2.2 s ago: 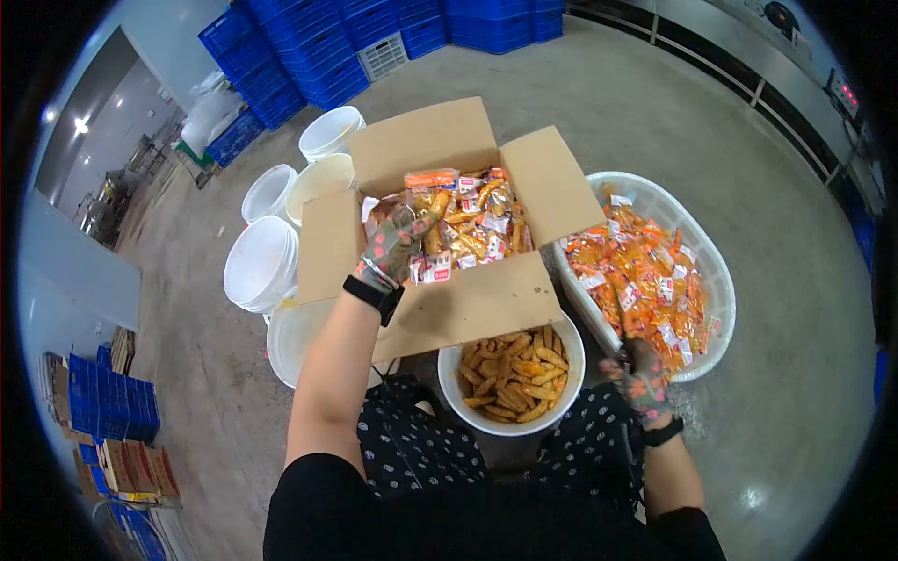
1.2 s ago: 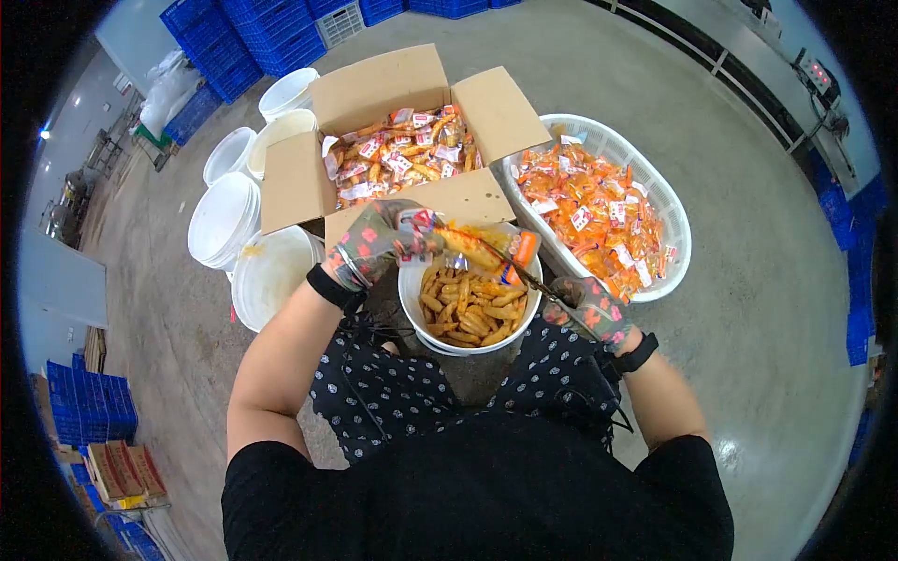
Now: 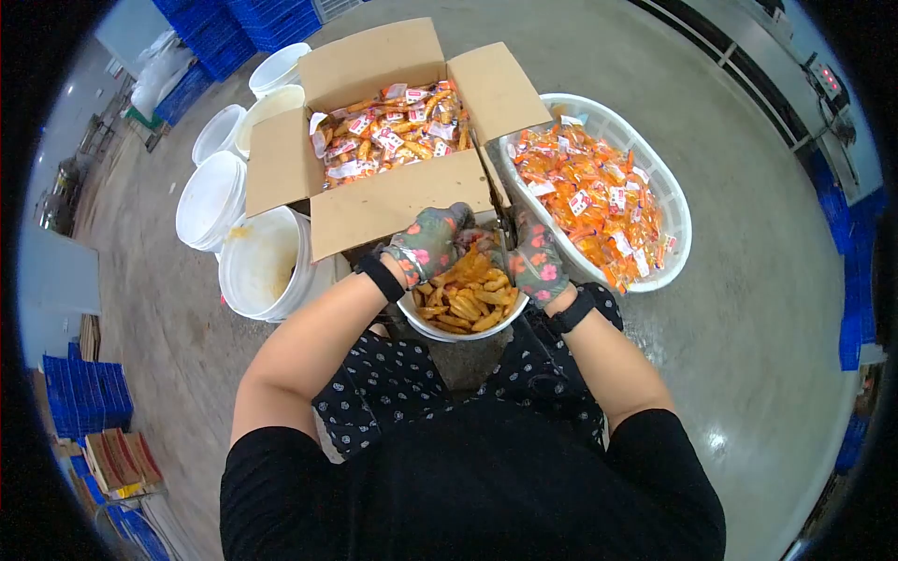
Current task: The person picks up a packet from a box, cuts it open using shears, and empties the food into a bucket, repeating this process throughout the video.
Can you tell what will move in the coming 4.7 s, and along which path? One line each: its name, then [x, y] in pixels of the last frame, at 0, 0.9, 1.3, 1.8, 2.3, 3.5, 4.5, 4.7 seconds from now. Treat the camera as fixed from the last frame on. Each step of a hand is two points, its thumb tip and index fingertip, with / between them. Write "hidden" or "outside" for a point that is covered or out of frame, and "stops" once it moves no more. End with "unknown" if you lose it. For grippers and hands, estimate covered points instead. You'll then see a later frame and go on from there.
metal shears: [504, 224] [673, 234] [633, 215] [511, 243] [502, 276] [498, 230] [621, 226] [586, 229]
clear and orange food packet: hidden hidden hidden [403, 129] [450, 206] [486, 241] hidden hidden
left hand: [460, 248]/[466, 222] [376, 132]/[382, 124] [364, 146]/[361, 143] [373, 146]/[377, 141] [427, 208]/[431, 191] [446, 262]/[455, 248] [386, 137]/[382, 136] [379, 108]/[377, 107]
right hand: [489, 248]/[508, 217] [642, 247]/[658, 246] [607, 230]/[617, 224] [510, 271]/[513, 257] [505, 308]/[507, 297] [498, 263]/[513, 228] [602, 251]/[613, 236] [575, 250]/[582, 237]

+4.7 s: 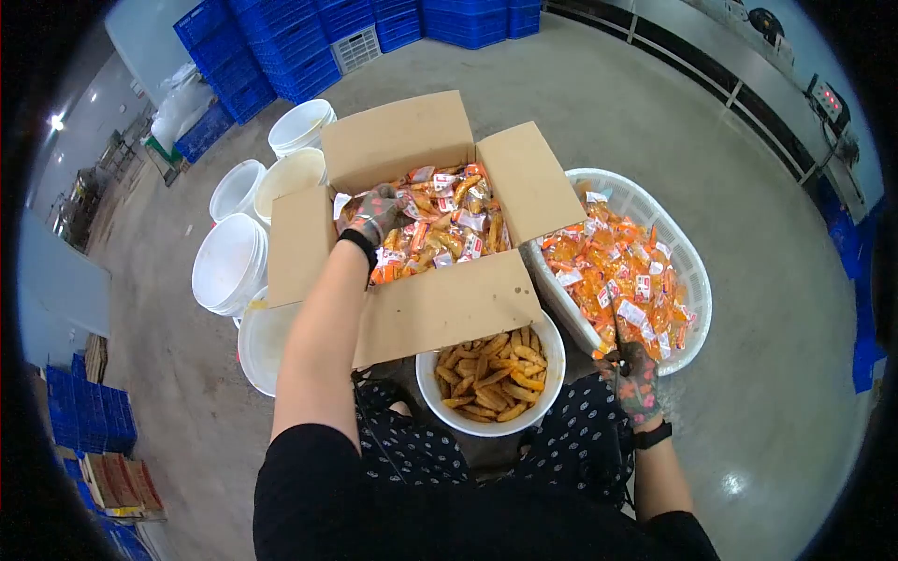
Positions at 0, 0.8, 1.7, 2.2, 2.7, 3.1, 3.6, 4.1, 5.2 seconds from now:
metal shears: [619, 344] [558, 405] [557, 398] [563, 370] [593, 324] [714, 309] [644, 340] [567, 339] [552, 407]
clear and orange food packet: hidden [483, 362] [492, 372] [485, 374] [534, 349] hidden hidden hidden hidden
clear and orange food packet: hidden hidden hidden hidden hidden hidden [439, 216] [495, 294] [529, 392]
left hand: [409, 201]/[407, 199] [438, 354]/[440, 319] [452, 377]/[462, 343] [469, 363]/[474, 354] [468, 333]/[469, 316] [409, 234]/[405, 228] [425, 209]/[422, 208] [433, 288]/[441, 284] [510, 408]/[502, 390]
right hand: [607, 365]/[614, 351] [562, 435]/[566, 420] [560, 426]/[564, 415] [547, 405]/[558, 365] [565, 353]/[580, 323] [682, 325]/[694, 316] [623, 359]/[637, 344] [577, 378]/[603, 340] [552, 434]/[550, 417]

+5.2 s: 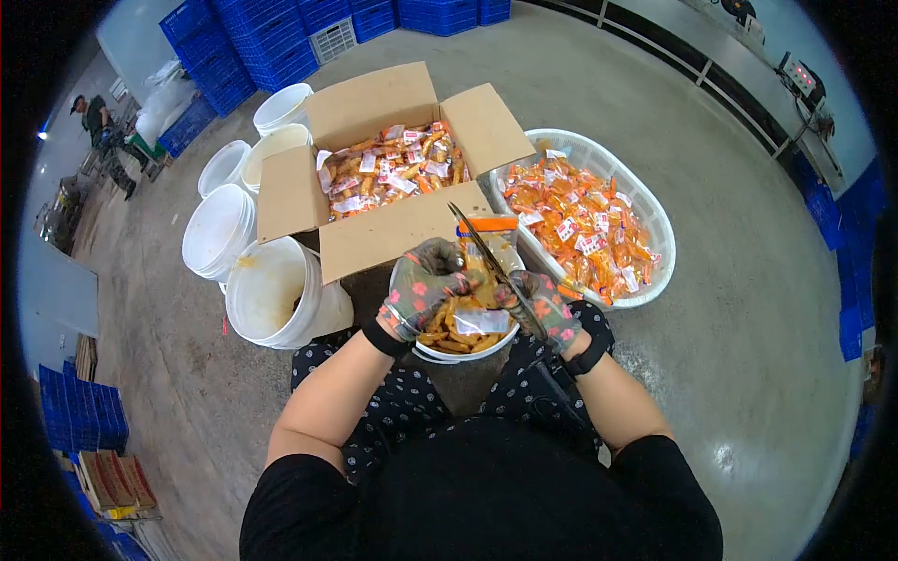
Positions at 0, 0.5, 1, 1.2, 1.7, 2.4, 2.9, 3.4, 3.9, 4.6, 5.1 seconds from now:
metal shears: [502, 276] [553, 262] [583, 237] [647, 200] [606, 274] [629, 275] [646, 276] [635, 280] [601, 275] [570, 285] [579, 295]
clear and orange food packet: [484, 276] [462, 254] [526, 234] [594, 189] hidden hidden hidden hidden hidden hidden hidden
left hand: [464, 278]/[456, 262] [441, 268]/[438, 259] [435, 229]/[438, 209] [387, 169]/[382, 162] [434, 251]/[435, 187] [436, 252]/[433, 194] [411, 200]/[416, 190] [372, 202]/[357, 192] [378, 202]/[375, 195] [375, 189]/[378, 185] [385, 151]/[375, 152]
right hand: [504, 296]/[505, 294] [533, 292]/[552, 267] [558, 248]/[572, 223] [622, 214]/[631, 207] [610, 285]/[621, 279] [581, 252]/[594, 248] [640, 278]/[654, 291] [637, 298]/[642, 310] [602, 296]/[606, 295] [572, 310]/[574, 296] [579, 310]/[575, 297]

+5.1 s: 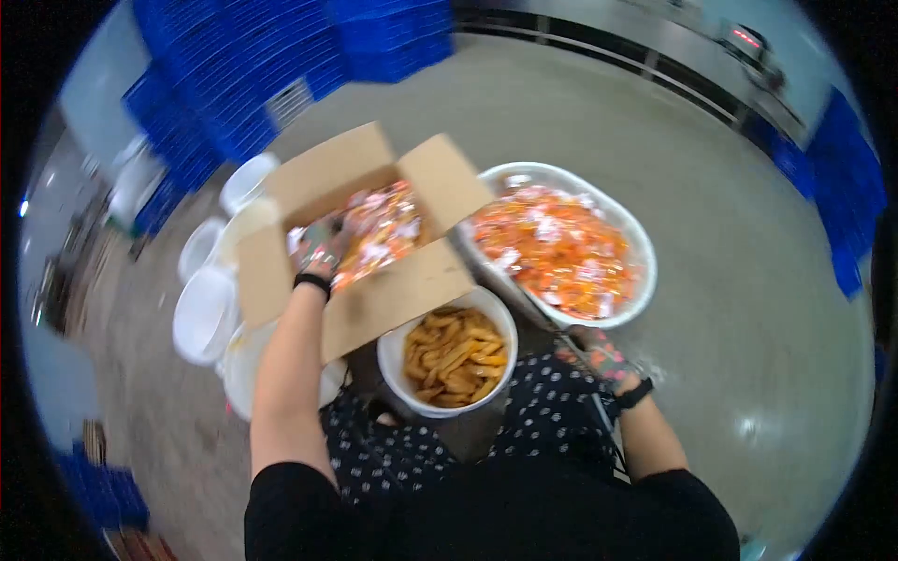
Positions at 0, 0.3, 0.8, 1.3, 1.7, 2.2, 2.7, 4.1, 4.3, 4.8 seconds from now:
metal shears: [561, 334] [514, 337] [485, 360] [488, 355] [481, 345] [480, 347] [496, 299] [499, 329] [478, 343] [466, 345]
clear and orange food packet: hidden [383, 258] [414, 310] [438, 329] [447, 336] [449, 343] [452, 329] hidden hidden hidden
clear and orange food packet: hidden hidden hidden hidden hidden hidden hidden [352, 255] [394, 284] [410, 308]
left hand: [350, 227]/[341, 229] [354, 247]/[348, 228] [385, 300]/[381, 278] [413, 320]/[410, 300] [423, 326]/[425, 309] [421, 335]/[422, 321] [439, 333]/[440, 324] [332, 260]/[313, 238] [380, 283]/[351, 261] [379, 309]/[362, 284]
right hand: [563, 349]/[558, 336] [522, 361]/[516, 348] [491, 381]/[486, 373] [491, 381]/[489, 373] [485, 369]/[487, 365] [476, 363]/[478, 355] [485, 339]/[493, 304] [502, 332]/[495, 335] [481, 355]/[477, 351] [480, 375]/[476, 365]

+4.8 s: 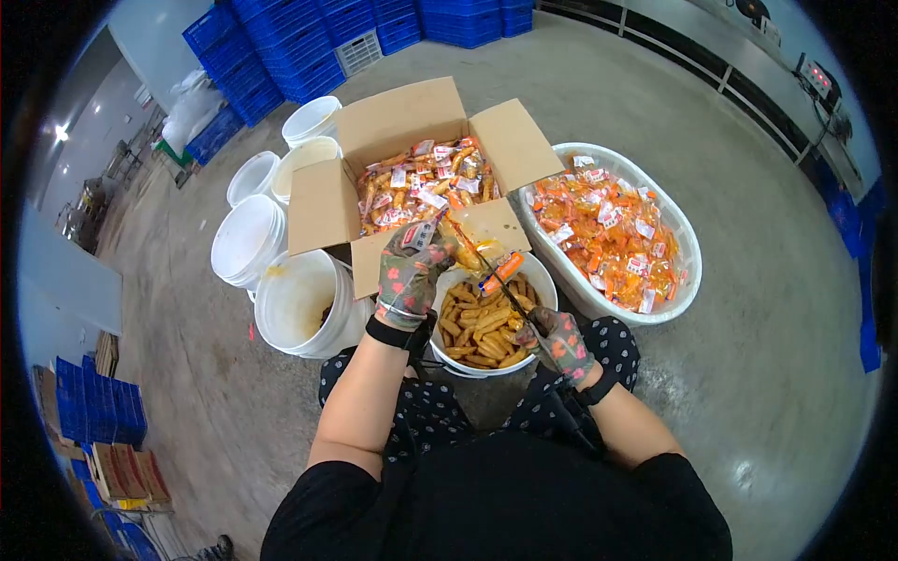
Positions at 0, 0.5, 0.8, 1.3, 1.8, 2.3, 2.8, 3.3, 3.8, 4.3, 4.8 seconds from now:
metal shears: [514, 303] [514, 302] [515, 301] [555, 288] [551, 269] [651, 237] [647, 253] [543, 286] [543, 316] [554, 298] [527, 316]
clear and orange food packet: [467, 252] [488, 278] [485, 291] [490, 297] hidden hidden hidden hidden hidden hidden hidden
clear and orange food packet: hidden hidden hidden hidden hidden hidden hidden [452, 236] [466, 270] [493, 253] [478, 295]
left hand: [437, 247]/[423, 221] [462, 271]/[458, 241] [468, 287]/[467, 262] [474, 295]/[479, 287] [490, 277]/[500, 269] [396, 186]/[391, 182] [360, 176]/[358, 172] [403, 224]/[400, 200] [434, 266]/[424, 202] [435, 269]/[434, 244] [447, 283]/[445, 266]
right hand: [522, 336]/[519, 325] [515, 330]/[519, 318] [519, 321]/[522, 312] [534, 315]/[549, 287] [524, 291]/[538, 251] [630, 248]/[644, 238] [626, 265]/[633, 260] [548, 313]/[549, 285] [542, 335]/[541, 314] [558, 309]/[549, 298] [528, 340]/[530, 329]

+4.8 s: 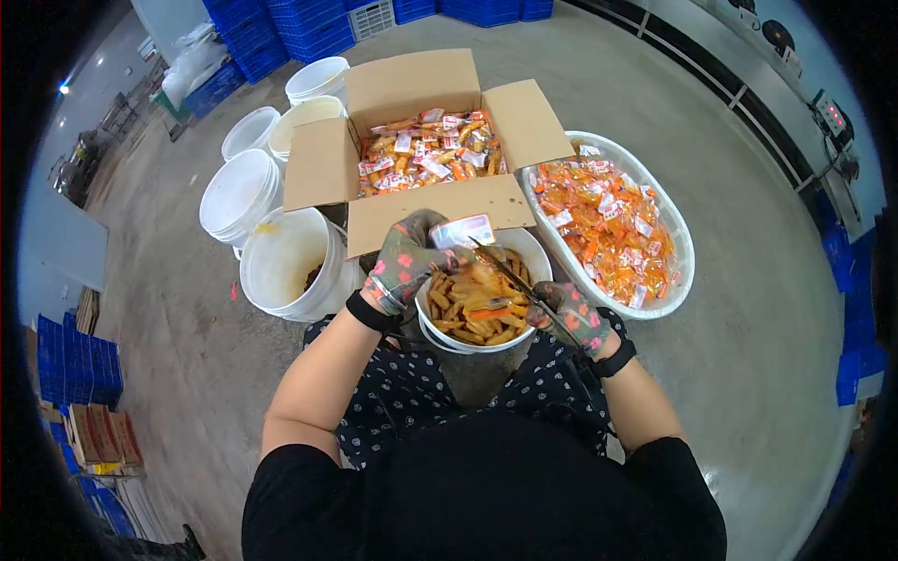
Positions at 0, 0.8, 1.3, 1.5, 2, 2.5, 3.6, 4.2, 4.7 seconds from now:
metal shears: [530, 293] [546, 277] [660, 235] [668, 259] [629, 266] [617, 272] [568, 274] [545, 274] [533, 274]
clear and orange food packet: [478, 268] [481, 261] [601, 218] hidden hidden hidden hidden hidden hidden
clear and orange food packet: hidden hidden hidden hidden hidden [401, 135] [507, 239] [503, 248] [494, 240]
left hand: [455, 249]/[454, 232] [457, 248]/[453, 228] [397, 165]/[394, 156] [396, 149]/[396, 144] [408, 177]/[402, 165] [384, 148]/[390, 146] [460, 218]/[465, 208] [481, 226]/[477, 193] [460, 211]/[482, 204]
right hand: [529, 318]/[531, 307] [530, 297]/[537, 285] [626, 256]/[629, 252] [636, 280]/[645, 265] [613, 277]/[617, 278] [601, 285]/[607, 273] [568, 308]/[570, 291] [544, 306]/[544, 292] [531, 290]/[532, 283]

